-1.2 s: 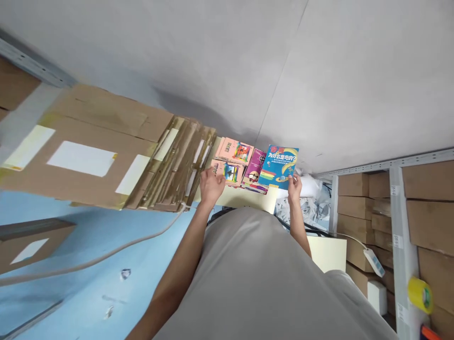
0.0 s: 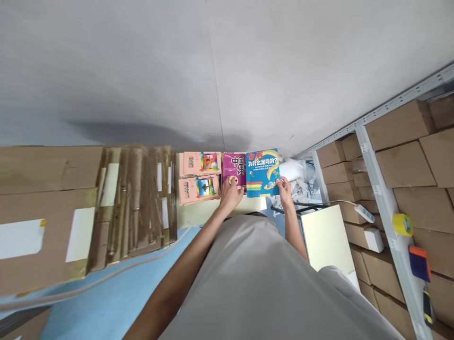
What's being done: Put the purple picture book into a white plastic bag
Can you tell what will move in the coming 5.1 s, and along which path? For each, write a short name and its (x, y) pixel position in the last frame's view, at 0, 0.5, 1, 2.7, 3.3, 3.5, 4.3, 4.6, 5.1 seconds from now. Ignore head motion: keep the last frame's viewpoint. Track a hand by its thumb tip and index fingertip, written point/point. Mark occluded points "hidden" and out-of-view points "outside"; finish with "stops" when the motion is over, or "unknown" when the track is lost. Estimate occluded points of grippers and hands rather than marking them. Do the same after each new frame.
purple picture book: (236, 171) (241, 172) (245, 170) (229, 192) (322, 247) (347, 265) (407, 324) (406, 331) (405, 315)
blue picture book: (263, 173) (271, 176) (258, 176) (195, 172) (195, 172) (195, 172) hidden hidden hidden
left hand: (241, 188)/(237, 177) (249, 182)/(228, 170) (250, 183)/(233, 170) (225, 200)/(220, 191) (303, 241)/(299, 231) (325, 248)/(318, 242) (374, 311)/(366, 297) (375, 298)/(367, 277) (382, 294)/(365, 278)
right hand: (277, 179)/(276, 177) (282, 181)/(281, 181) (272, 178)/(272, 179) (247, 183)/(241, 184) (322, 253)/(315, 240) (342, 270)/(332, 256) (372, 300)/(364, 290) (389, 316)/(373, 300) (383, 300)/(368, 285)

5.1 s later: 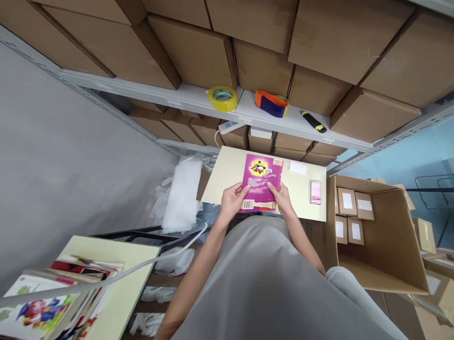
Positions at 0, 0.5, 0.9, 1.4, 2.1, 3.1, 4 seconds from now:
purple picture book: (261, 182) (247, 186) (241, 188) (245, 175) (244, 182) (251, 188) (242, 179)
left hand: (252, 186)/(253, 183) (253, 199)/(249, 185) (236, 194)/(239, 191) (255, 198)/(255, 187) (240, 187)/(242, 181) (242, 186)/(240, 184) (233, 185)/(231, 182)
right hand: (268, 181)/(267, 178) (256, 184)/(255, 182) (256, 184)/(255, 182) (245, 186)/(250, 180) (260, 180)/(266, 174) (264, 188)/(266, 182) (259, 187)/(261, 189)

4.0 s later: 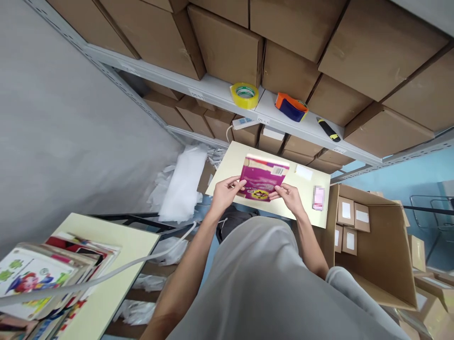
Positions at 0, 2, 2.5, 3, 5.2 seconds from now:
purple picture book: (263, 178) (249, 189) (239, 160) stops
left hand: (247, 182)/(243, 179) (238, 197)/(237, 189) (227, 169)/(228, 162) (169, 195)/(166, 194) (135, 182)/(144, 180)
right hand: (274, 187)/(273, 189) (254, 183)/(256, 186) (243, 168)/(252, 166) (164, 182)/(168, 183) (152, 164)/(160, 168)

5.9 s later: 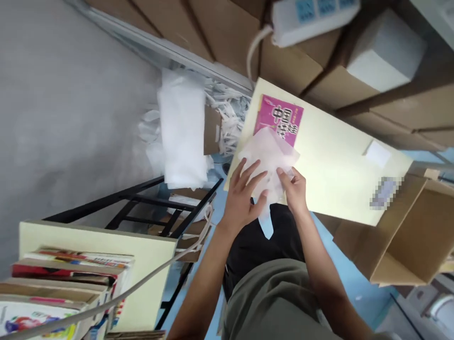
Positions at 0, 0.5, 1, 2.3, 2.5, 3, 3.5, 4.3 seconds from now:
purple picture book: (278, 125) (278, 125) (278, 125) (278, 125) (278, 125) (278, 130) (322, 135) (345, 188)
translucent white plastic bag: (267, 162) (337, 182) (344, 184) (318, 173) (322, 178) (331, 181) (331, 181) (317, 177)
left hand: (266, 190)/(268, 174) (325, 205)/(327, 198) (332, 194)/(331, 193) (296, 175)/(286, 174) (296, 183)/(290, 185) (264, 152)/(248, 145) (309, 157)/(285, 159) (305, 176)/(297, 165)
right hand: (279, 167)/(276, 171) (347, 187)/(337, 192) (349, 196)/(343, 187) (346, 179)/(338, 177) (356, 177)/(349, 175) (286, 161)/(281, 152) unknown

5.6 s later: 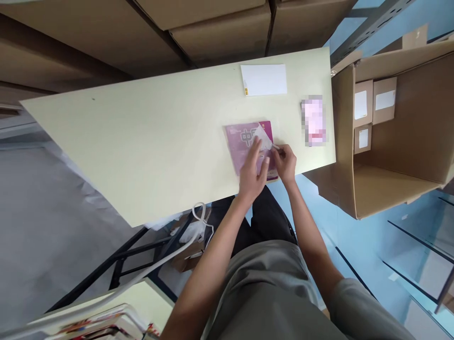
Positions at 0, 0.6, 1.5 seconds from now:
purple picture book: (250, 149) (254, 151) (81, 154)
translucent white plastic bag: (252, 146) (258, 149) (82, 150)
left hand: (264, 156)/(261, 139) (251, 154)/(243, 152) (96, 156)/(78, 148)
right hand: (271, 146)/(271, 147) (276, 143)/(278, 150) (94, 145)/(130, 154)

